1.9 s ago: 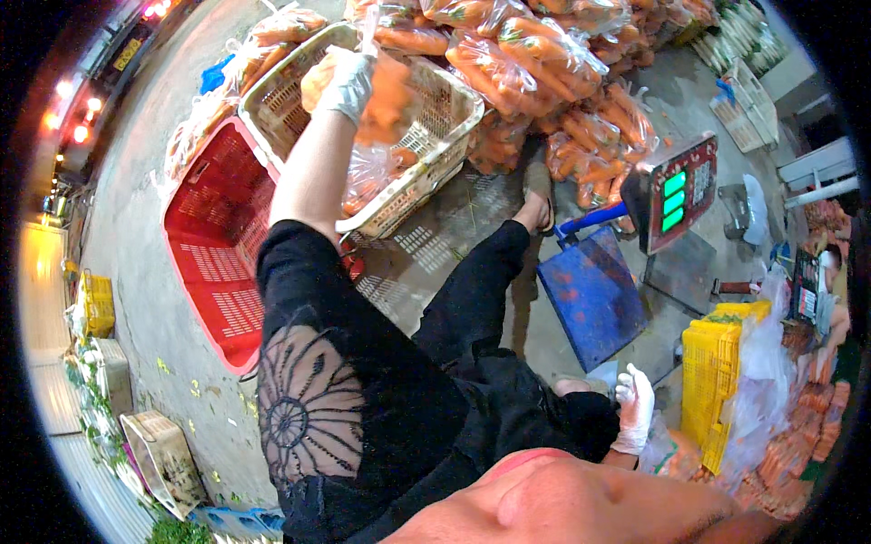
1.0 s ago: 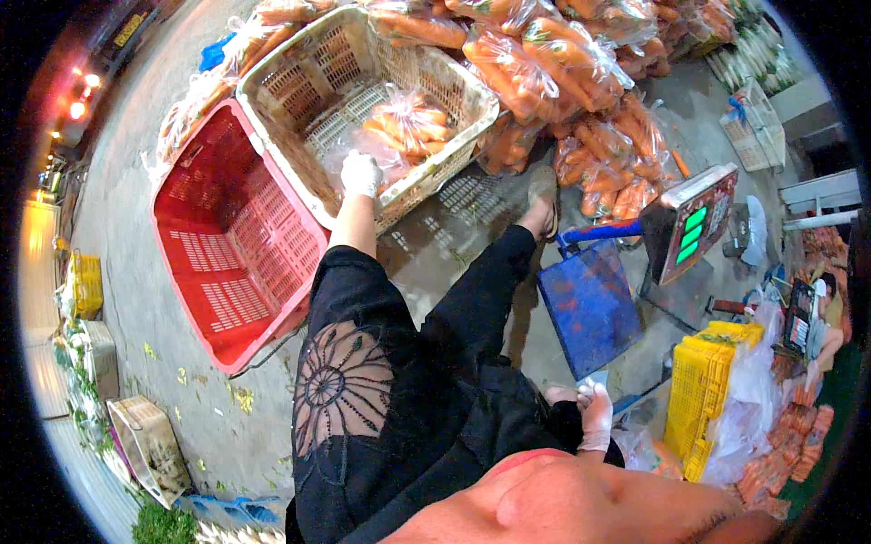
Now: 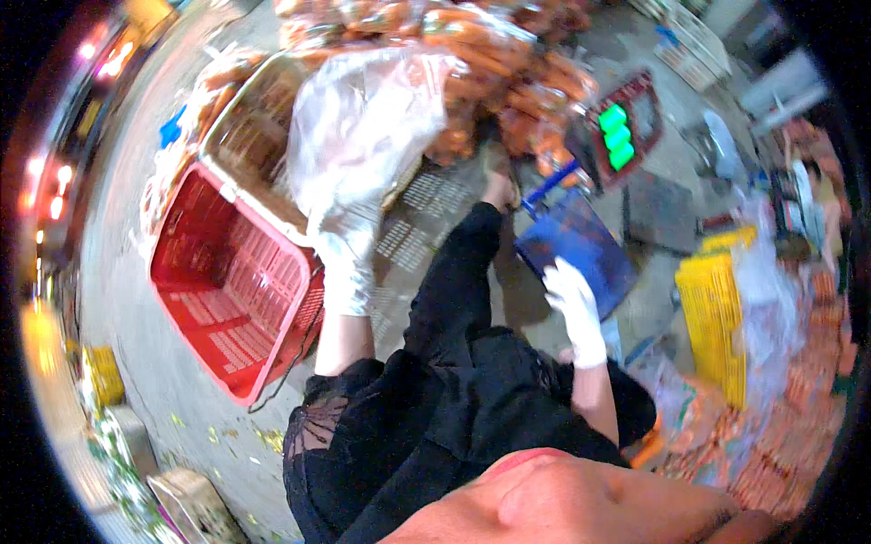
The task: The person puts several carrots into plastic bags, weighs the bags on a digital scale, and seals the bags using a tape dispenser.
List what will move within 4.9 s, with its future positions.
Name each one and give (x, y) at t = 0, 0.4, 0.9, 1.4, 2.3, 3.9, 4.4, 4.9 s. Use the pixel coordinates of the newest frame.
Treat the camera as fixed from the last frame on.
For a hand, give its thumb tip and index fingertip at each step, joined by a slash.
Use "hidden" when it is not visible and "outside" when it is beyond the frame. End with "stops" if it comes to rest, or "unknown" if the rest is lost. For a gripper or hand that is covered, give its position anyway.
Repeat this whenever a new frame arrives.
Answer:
small clear plastic carrot bag: (367, 122) (559, 285) (585, 324) (566, 324) (567, 330) (606, 335) (633, 292) (655, 285)
pair of carrots: hidden hidden hidden (644, 427) (630, 421) (613, 335) (609, 284) (612, 249)
large open plastic sack of carrots: hidden (652, 430) (652, 430) (652, 430) (652, 430) (652, 430) (652, 430) (635, 414)
left hand: (325, 201)/(325, 186) (486, 273)/(485, 263) (540, 269)/(536, 263) (513, 288)/(509, 285) (529, 282)/(522, 285) (580, 329)/(576, 336) (603, 234)/(600, 233) (614, 181)/(610, 183)
right hand: (569, 282)/(560, 266) (617, 284)/(614, 276) (622, 369)/(628, 356) (639, 444)/(651, 453) (616, 442)/(636, 432) (616, 323)/(610, 319) (633, 315)/(626, 308) (639, 406)/(641, 408)

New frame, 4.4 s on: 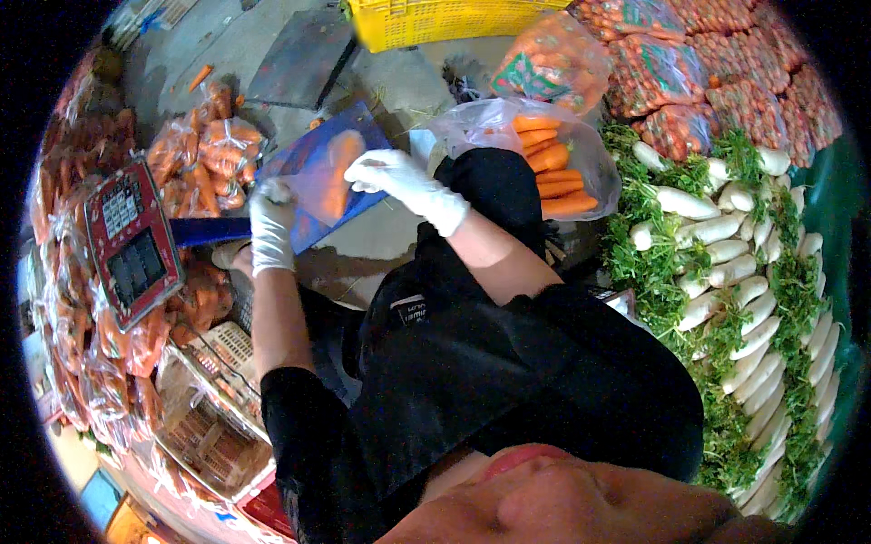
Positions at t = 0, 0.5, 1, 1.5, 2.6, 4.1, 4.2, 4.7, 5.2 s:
small clear plastic carrot bag: (321, 180) (300, 161) (316, 185) (314, 184) (312, 186) (316, 186) (314, 187) (311, 188) (308, 190)
pair of carrots: (338, 174) (306, 158) (314, 183) (310, 186) (310, 185) (313, 186) (311, 187) stops
pair of large carrots: hidden hidden hidden hidden (546, 171) (518, 155) (527, 175) (581, 135) (508, 165)
large open plastic sack of carrots: (542, 156) (530, 143) (534, 140) (531, 157) stops
left hand: (277, 184)/(273, 190) (226, 163)/(225, 172) (286, 201)/(289, 196) (282, 210)/(289, 206) (278, 217)/(285, 214) (289, 218)/(285, 220) (288, 221)/(285, 225) (273, 220)/(279, 222) (278, 224)/(285, 226)
right hand: (356, 174)/(350, 179) (526, 129)/(532, 125) (541, 149)/(549, 134) (542, 168)/(544, 139) (553, 211)/(563, 200) (541, 177)/(548, 167) (553, 200)/(559, 189) (590, 174)/(590, 162) (536, 176)/(534, 151)

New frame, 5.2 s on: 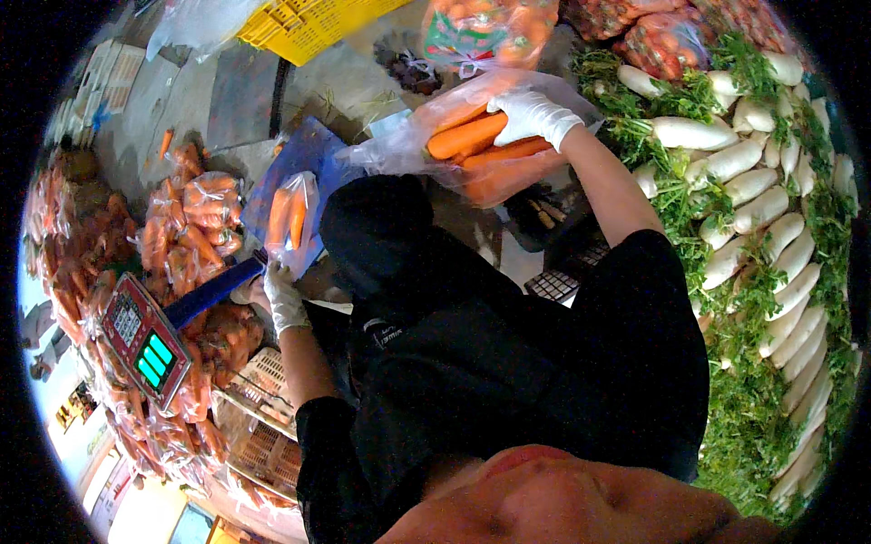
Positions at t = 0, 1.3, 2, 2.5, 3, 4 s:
small clear plastic carrot bag: (290, 218) (290, 218) (275, 231) (282, 226) (282, 226) (325, 309)
pair of large carrots: (471, 136) (519, 67) (293, 234) (287, 225) (286, 227) hidden
left hand: (272, 259)/(280, 257) (275, 248)/(279, 243) (266, 266)/(267, 249) (280, 260)/(281, 257) (288, 251)/(297, 251) (292, 313)/(301, 304)
right hand: (503, 141)/(495, 111) (561, 90)/(574, 101) (298, 234)/(304, 252) (317, 242)/(320, 247) (322, 225)/(324, 218) (342, 283)/(302, 279)

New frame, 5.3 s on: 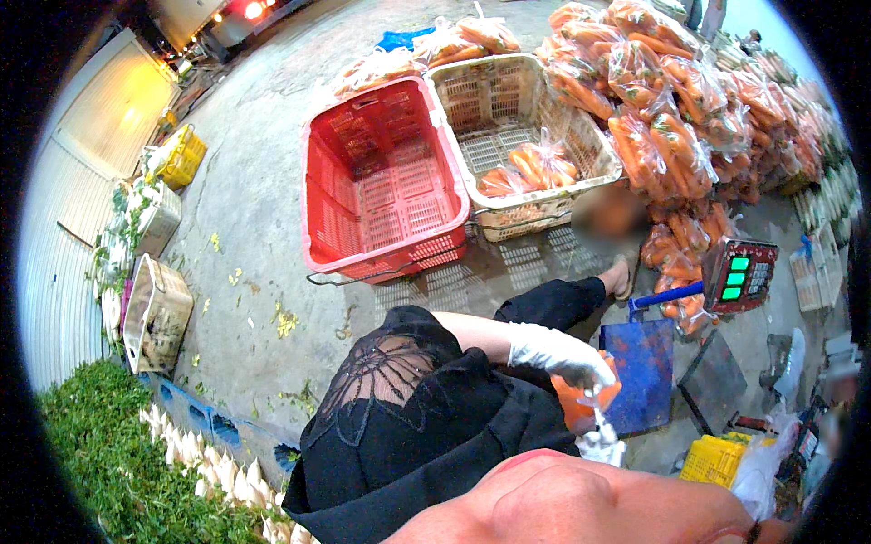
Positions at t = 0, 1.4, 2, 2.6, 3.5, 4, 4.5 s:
small clear plastic carrot bag: (585, 390) (601, 370) (576, 374) (578, 394) (607, 412) (642, 373) (619, 386)
left hand: (618, 399)/(605, 401) (615, 429)/(616, 417) (609, 383)/(602, 375) (621, 380)/(604, 388) (558, 305)/(552, 297) (525, 291)/(513, 277) (523, 290)/(509, 277)
right hand: (639, 432)/(630, 409) (646, 453)/(639, 407) (642, 434)/(630, 396) (624, 422)/(611, 418) (638, 395)/(632, 405) (676, 381)/(670, 389) (670, 366)/(666, 373)

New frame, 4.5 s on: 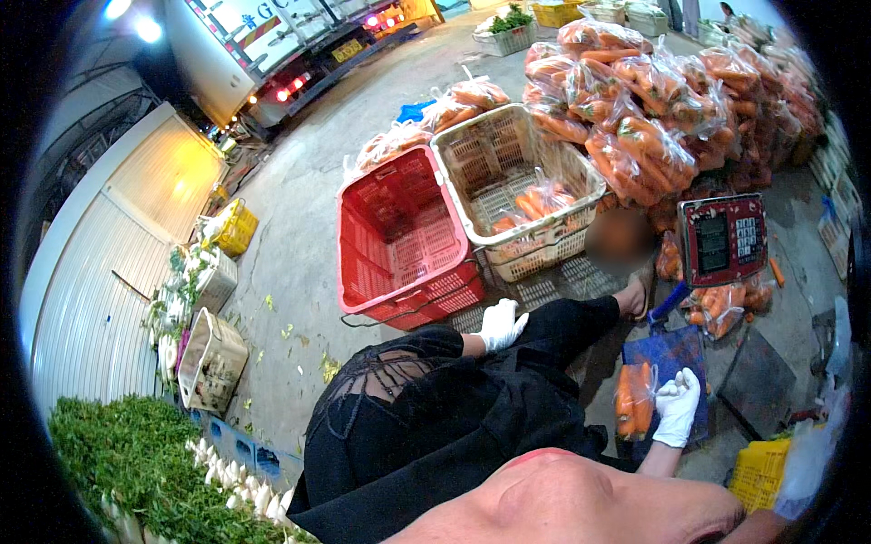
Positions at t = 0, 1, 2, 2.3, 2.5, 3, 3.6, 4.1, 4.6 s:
left hand: (527, 316)/(515, 306) (529, 317)/(519, 306) (528, 317)/(518, 308) (529, 317)/(518, 307) (529, 317)/(518, 307) (530, 317)/(520, 310) (530, 317)/(521, 313) (530, 318)/(524, 321) (530, 318)/(523, 322)
right hand: (689, 368)/(684, 376) (691, 388)/(686, 394) (687, 383)/(681, 388) (686, 387)/(681, 391) stops

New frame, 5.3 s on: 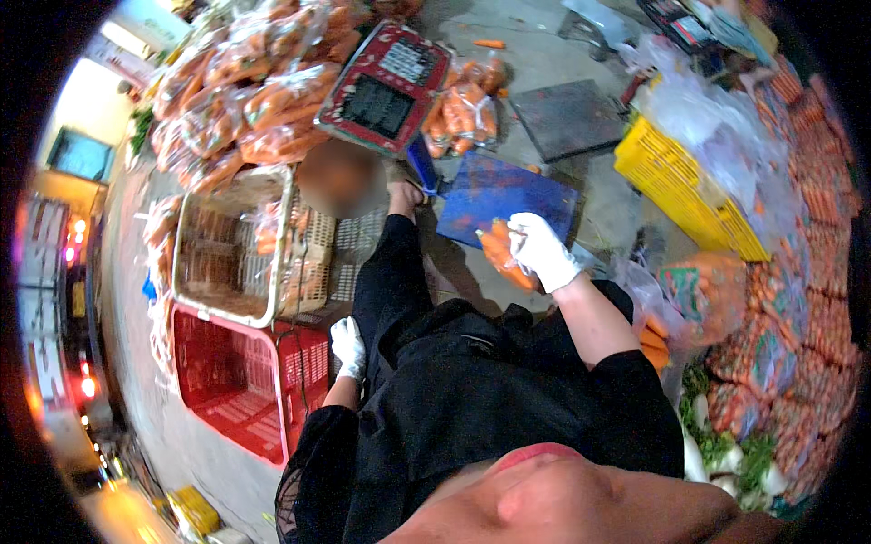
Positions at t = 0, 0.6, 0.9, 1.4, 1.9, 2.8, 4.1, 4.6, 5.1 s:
small clear plastic carrot bag: (506, 254) (518, 250) (519, 239) (561, 239) (511, 74) hidden hidden hidden hidden
empty clear plastic bag: hidden hidden hidden hidden hidden (560, 497) (569, 354) (455, 274) (481, 276)
left hand: (352, 319)/(347, 319) (348, 320)/(345, 321) (348, 320)/(345, 322) (353, 321)/(351, 321) (362, 319)/(360, 318) (470, 248)/(465, 232) (569, 304)/(571, 295) (431, 226)/(442, 224) (451, 245)/(462, 245)
right hand: (510, 231)/(521, 230) (536, 211)/(540, 217) (545, 206)/(546, 212) (607, 181)/(600, 184) (509, 17)/(509, 22) (646, 484)/(650, 487) (588, 302)/(609, 258) (622, 456)/(633, 450) (524, 259)/(521, 252)

